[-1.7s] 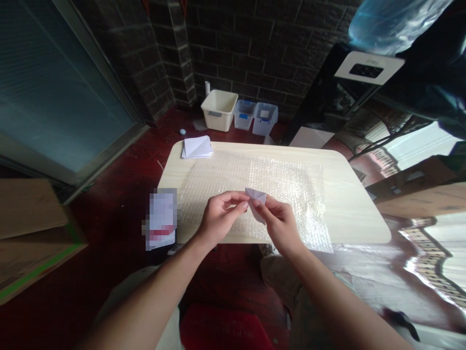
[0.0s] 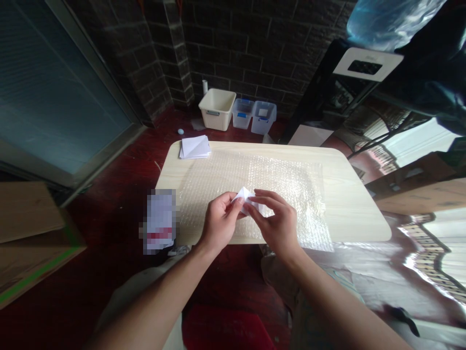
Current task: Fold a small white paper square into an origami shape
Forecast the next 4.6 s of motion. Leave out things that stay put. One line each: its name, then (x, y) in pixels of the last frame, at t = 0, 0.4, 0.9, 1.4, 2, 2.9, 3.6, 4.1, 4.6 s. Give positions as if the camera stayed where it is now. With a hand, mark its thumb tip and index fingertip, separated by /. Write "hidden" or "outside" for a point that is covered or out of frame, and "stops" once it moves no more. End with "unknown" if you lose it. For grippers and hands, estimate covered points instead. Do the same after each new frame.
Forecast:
small folded white paper: (244, 197) (244, 196) (243, 201) (252, 198) (252, 200) (249, 200) (250, 198) (249, 194) (254, 193)
left hand: (248, 198)/(248, 202) (245, 201)/(252, 203) (246, 210)/(255, 213) (247, 194)/(251, 197) (259, 199)/(256, 208) (256, 198)/(246, 203) (257, 201)/(246, 198) (254, 196)/(242, 186) (258, 192)/(236, 165)
right hand: (249, 205)/(247, 200) (248, 204)/(245, 199) (247, 205)/(240, 205) (256, 202)/(256, 200) (258, 204)/(256, 205) (258, 200)/(262, 210) (256, 204)/(258, 213) (255, 204)/(261, 211) (267, 197)/(262, 196)

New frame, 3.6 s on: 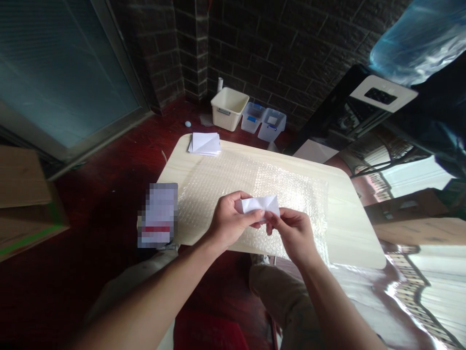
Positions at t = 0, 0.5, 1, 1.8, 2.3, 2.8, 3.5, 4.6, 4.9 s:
small folded white paper: (261, 207) (260, 203) (266, 203) (263, 204) (270, 202) (268, 201) (263, 199) (260, 202) (258, 199)
left hand: (270, 212)/(256, 206) (265, 206)/(252, 192) (271, 203)/(250, 170) (274, 212)/(256, 205) (269, 203)/(274, 211) (274, 206)/(274, 210) (266, 202)/(269, 210) (258, 197)/(262, 204) (260, 203)/(262, 209)
right hand: (267, 214)/(266, 224) (266, 214)/(270, 222) (279, 209)/(273, 207) (267, 215)/(268, 211) (274, 208)/(276, 200) (272, 208)/(272, 208) (265, 207)/(261, 207) (263, 208)/(261, 204) (261, 206)/(257, 204)

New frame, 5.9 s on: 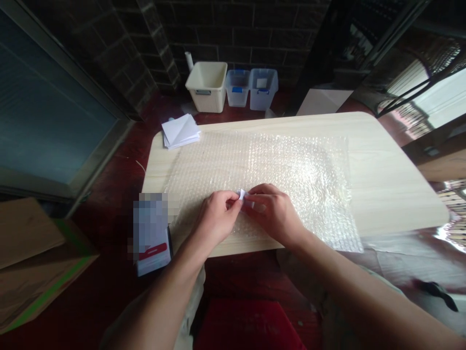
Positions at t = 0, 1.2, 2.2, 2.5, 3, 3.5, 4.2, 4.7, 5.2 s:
small folded white paper: (242, 195) (242, 195) (245, 196) (243, 200) (245, 199) (245, 196) (251, 196) (254, 188) (249, 188)
left hand: (243, 202)/(246, 207) (242, 201)/(246, 206) (239, 204)/(248, 205) (237, 200)/(249, 201) (238, 198)/(243, 189) (249, 205)/(248, 205) (261, 207)/(255, 209) (252, 198)/(254, 202) (249, 188)/(247, 196)
right hand: (245, 205)/(240, 202) (244, 204)/(239, 205) (245, 205)/(239, 205) (247, 202)/(242, 201) (247, 201)/(247, 191) (250, 194)/(255, 196) (257, 191)/(256, 198) (258, 186)/(263, 179) (255, 188)/(258, 190)

